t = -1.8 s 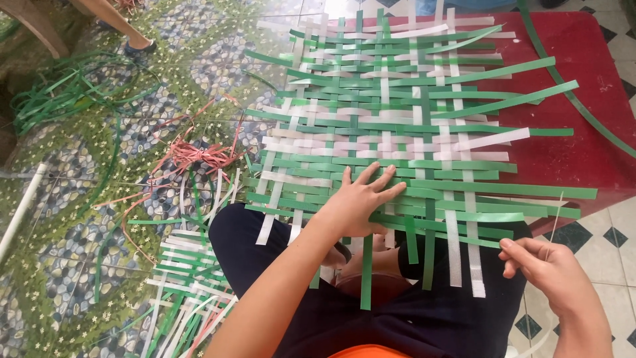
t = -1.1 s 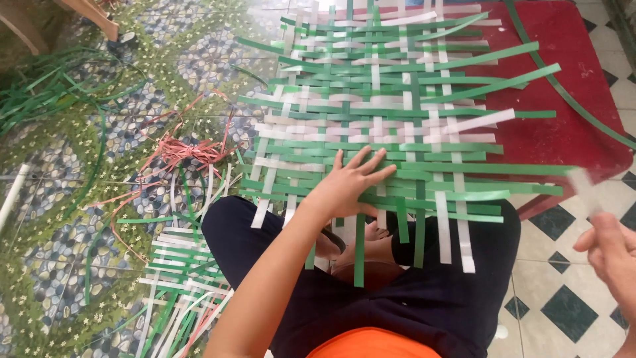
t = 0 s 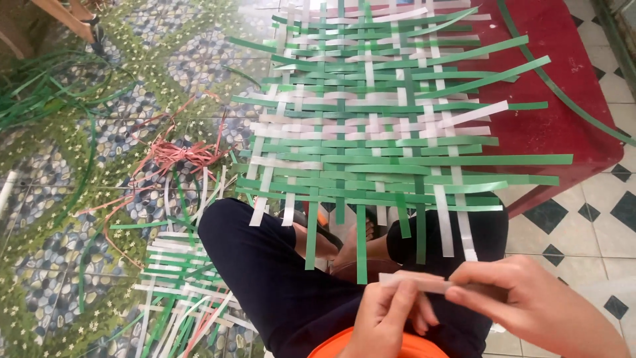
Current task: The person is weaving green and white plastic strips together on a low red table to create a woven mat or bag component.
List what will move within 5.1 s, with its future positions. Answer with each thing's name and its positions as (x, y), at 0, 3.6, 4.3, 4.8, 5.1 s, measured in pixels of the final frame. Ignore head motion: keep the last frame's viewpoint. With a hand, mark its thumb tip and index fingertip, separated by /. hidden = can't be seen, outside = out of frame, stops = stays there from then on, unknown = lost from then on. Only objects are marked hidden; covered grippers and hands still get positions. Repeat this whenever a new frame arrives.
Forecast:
translucent white plastic strip: (429, 284) (244, 285) (450, 258) (562, 269) (526, 257)
right hand: (448, 293)/(460, 306) (501, 311)/(530, 305) (504, 276)/(532, 301) (577, 274)/(588, 304) (550, 267)/(537, 274)

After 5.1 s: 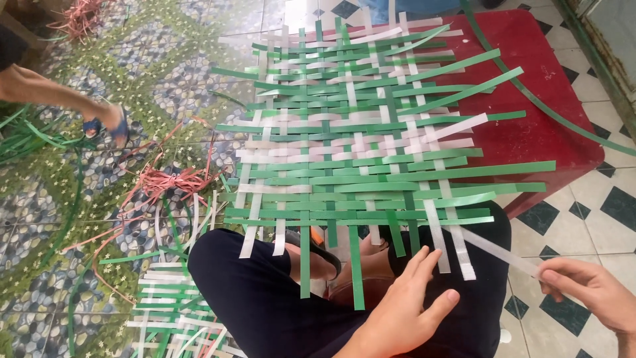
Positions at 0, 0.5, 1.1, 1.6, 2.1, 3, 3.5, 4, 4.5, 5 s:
translucent white plastic strip: (522, 265) (507, 254) (507, 246) (499, 245) (481, 240) (448, 243) stops
left hand: (455, 292)/(439, 251) (446, 266)/(440, 249) (435, 294)/(426, 283) (424, 279)/(430, 288) (422, 278)/(437, 294) (396, 250)/(405, 249) (397, 249)/(404, 241) (387, 250)/(372, 237) (394, 251)/(372, 236) (393, 251)/(375, 238)
right hand: (546, 274)/(535, 281) (532, 259)/(522, 261) (531, 247)/(533, 259) (526, 244)/(530, 256) (503, 237)/(507, 252) (473, 239)/(475, 254) (476, 240)/(484, 258) (469, 241)/(472, 256) (477, 250)/(475, 260) (468, 245)/(470, 258)

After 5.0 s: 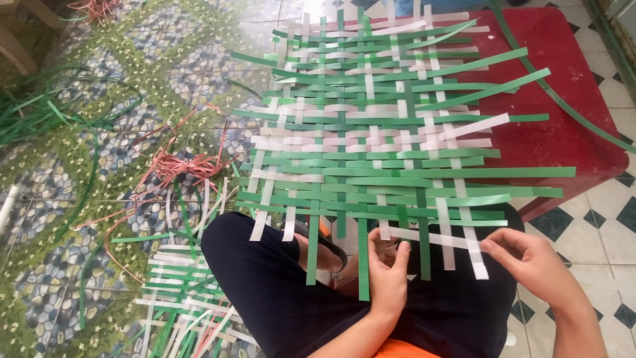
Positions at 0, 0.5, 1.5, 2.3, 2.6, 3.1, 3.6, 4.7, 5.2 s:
translucent white plastic strip: (462, 243) (462, 245) (469, 250) (486, 253) (485, 255) (481, 250) (481, 253) stops
left hand: (404, 244)/(386, 231) (404, 243)/(387, 227) (410, 352)/(406, 308) (369, 259)/(374, 268) (368, 244)/(376, 230) (365, 240)/(374, 235) (364, 241)/(368, 239) outside outside
right hand: (482, 244)/(483, 257) (485, 241)/(475, 238) (491, 253)/(489, 265) (499, 254)/(493, 262) (496, 254)/(490, 260) (488, 250)/(482, 253) (492, 252)/(487, 257) (491, 255)/(490, 266) (493, 254)/(491, 267)

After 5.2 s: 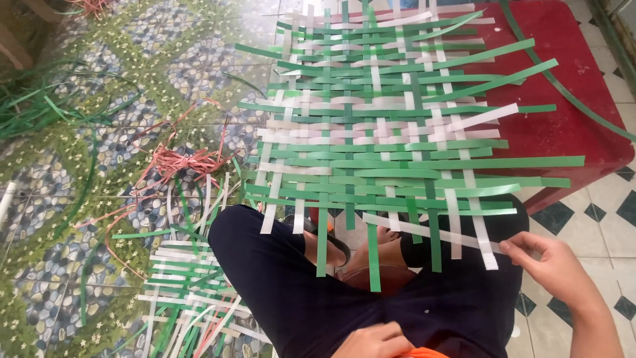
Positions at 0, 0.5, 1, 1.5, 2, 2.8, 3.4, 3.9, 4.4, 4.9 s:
translucent white plastic strip: (492, 247) (489, 250) (487, 247) (488, 248) (485, 245) (480, 246) (475, 240) (482, 238) (491, 242) (498, 242)
left hand: (419, 350)/outside (426, 345)/(421, 339) (428, 303)/(427, 286) (448, 342)/(453, 346) (358, 311)/(363, 315) (332, 248)/(338, 257) (317, 245)/(325, 245) (322, 220)/(332, 226) (331, 217)/(334, 231) (339, 222)/(316, 204)
right hand: (504, 245)/(501, 258) (498, 246)/(497, 261) (498, 245)/(495, 259) (498, 244)/(498, 259) (496, 239)/(494, 255) (499, 241)/(501, 252) (490, 235)/(494, 253) (503, 236)/(507, 249) (516, 244)/(522, 250) (525, 243)/(532, 246)

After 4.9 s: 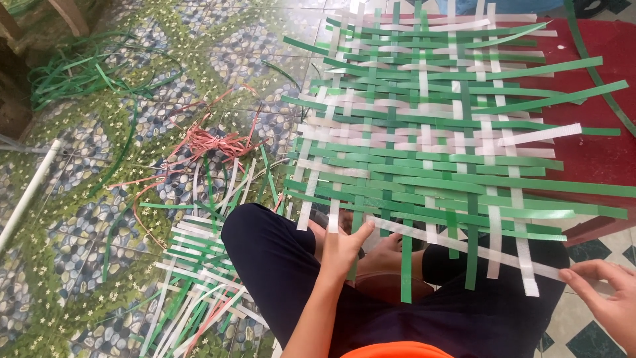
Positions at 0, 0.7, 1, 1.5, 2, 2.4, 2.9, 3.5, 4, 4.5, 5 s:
translucent white plastic strip: (532, 266) (515, 262) (513, 262) (514, 263) (510, 261) (508, 261) (497, 257) (466, 246) (464, 246) (464, 246) (459, 238)
left hand: (371, 220)/(349, 199) (344, 223)/(361, 227) (322, 220)/(342, 217) (330, 221)/(336, 219) (329, 223)/(337, 217) (328, 222)/(339, 220) (328, 223)/(333, 222) (329, 223)/(329, 218) (291, 231)/(286, 225) (426, 244)/(428, 209) (416, 236)/(443, 192)
right hand: (563, 272)/(570, 277) (535, 266)/(534, 269) (532, 266)/(530, 269) (536, 269)/(536, 272) (537, 265)/(532, 264) (551, 268)/(552, 278) (555, 264)/(547, 267) (532, 258)/(525, 260) (599, 255)/(592, 247) (569, 297)/(547, 309) (553, 252)/(541, 254)

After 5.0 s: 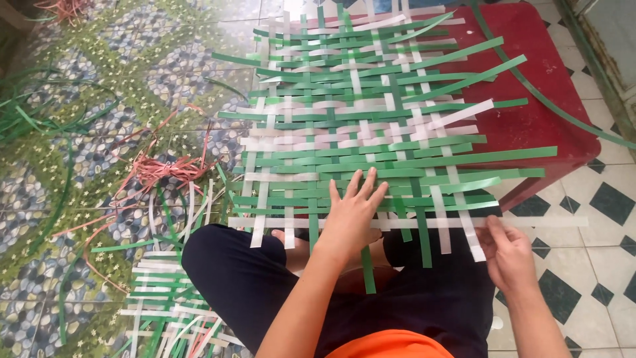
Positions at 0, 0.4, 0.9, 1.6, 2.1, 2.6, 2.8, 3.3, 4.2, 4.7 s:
right hand: (491, 219)/(482, 223) (485, 215)/(475, 221) (490, 210)/(466, 218) (477, 215)/(459, 218) (476, 215)/(459, 218) (478, 216)/(464, 219) (482, 216)/(471, 218) (480, 215)/(467, 218) (462, 207)/(452, 217) (484, 208)/(456, 214)

